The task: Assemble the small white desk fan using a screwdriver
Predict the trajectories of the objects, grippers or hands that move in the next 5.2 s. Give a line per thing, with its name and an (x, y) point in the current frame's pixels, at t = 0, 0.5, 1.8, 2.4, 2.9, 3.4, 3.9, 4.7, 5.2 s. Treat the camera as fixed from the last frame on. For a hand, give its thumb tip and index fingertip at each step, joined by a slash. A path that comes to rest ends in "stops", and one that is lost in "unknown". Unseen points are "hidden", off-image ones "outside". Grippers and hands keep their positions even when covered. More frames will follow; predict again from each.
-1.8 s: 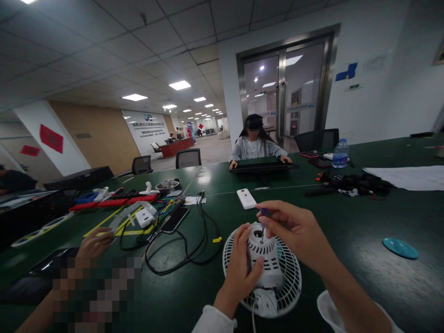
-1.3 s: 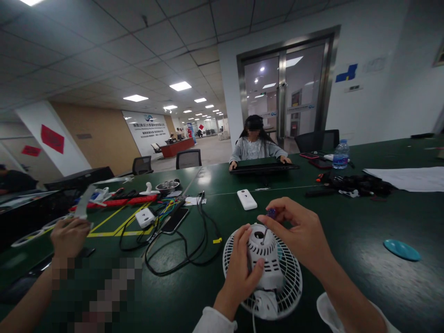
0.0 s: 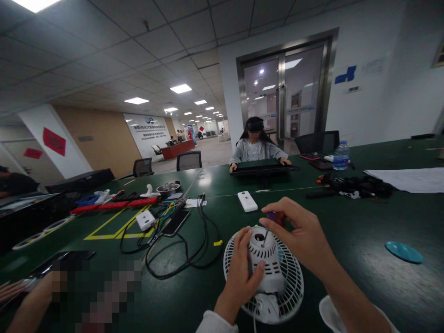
right hand: (263, 218)/(262, 215) (264, 215)/(263, 214) (269, 218)/(259, 210) (269, 214)/(266, 210) (264, 216)/(261, 215) (268, 219)/(258, 209) (261, 216)/(258, 210) (264, 214)/(264, 212) (270, 215)/(256, 199)

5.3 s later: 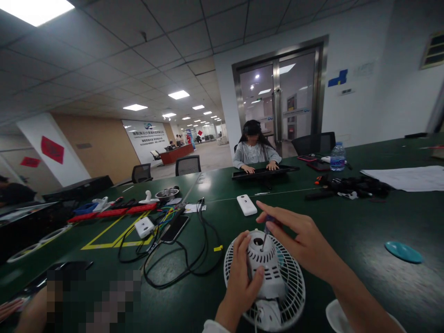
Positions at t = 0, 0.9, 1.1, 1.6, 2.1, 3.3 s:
right hand: (269, 222)/(252, 205) (269, 219)/(255, 209) (265, 219)/(258, 212) (262, 218)/(253, 211) (260, 221)/(263, 220) (260, 225)/(267, 226)

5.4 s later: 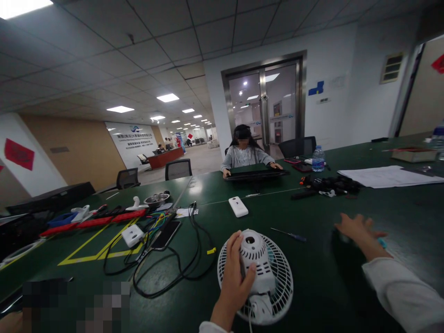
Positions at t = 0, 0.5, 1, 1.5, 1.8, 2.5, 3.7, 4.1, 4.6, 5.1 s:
round teal fan knob: (380, 242) (381, 249) (320, 250) (240, 251) (243, 250) (249, 244) (243, 246) stops
right hand: (336, 218)/(339, 219) (364, 232)/(360, 233) unknown

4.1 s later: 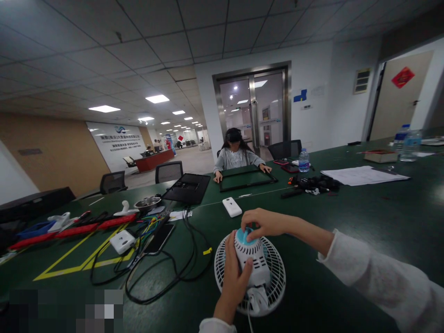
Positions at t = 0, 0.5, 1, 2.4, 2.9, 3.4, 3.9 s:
right hand: (247, 241)/(243, 235) (240, 234)/(248, 234) (239, 228)/(245, 231) (239, 230)/(244, 232) (246, 234)/(239, 227) (244, 237)/(244, 232) (241, 231)/(247, 235)

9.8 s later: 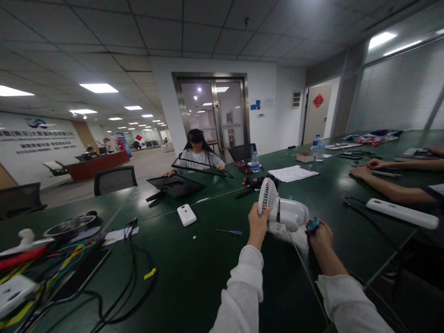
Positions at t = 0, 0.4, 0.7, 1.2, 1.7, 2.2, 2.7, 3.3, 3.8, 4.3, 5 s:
small white desk fan: (282, 209) (284, 211) (282, 214) (282, 209) (279, 203) (271, 209) (263, 204) (252, 204) (241, 206) (242, 206) (246, 206)
left hand: (267, 209)/(267, 208) (271, 211)/(271, 208) (278, 218)/(278, 204) (289, 222)/(297, 213) (284, 214)/(288, 203) (273, 213)/(276, 202) (252, 202)/(251, 199) (239, 203)/(235, 203) (227, 209)/(224, 208) (227, 209)/(225, 209) (230, 207)/(228, 208)
right hand: (317, 214)/(315, 213) (314, 212)/(305, 211) (301, 216)/(296, 213) (285, 236)/(289, 215) (283, 229)/(286, 210) (283, 233)/(284, 216) (285, 218)/(284, 213) (278, 216)/(275, 215) (268, 224)/(260, 219) (265, 221)/(260, 217) (269, 214)/(266, 217)

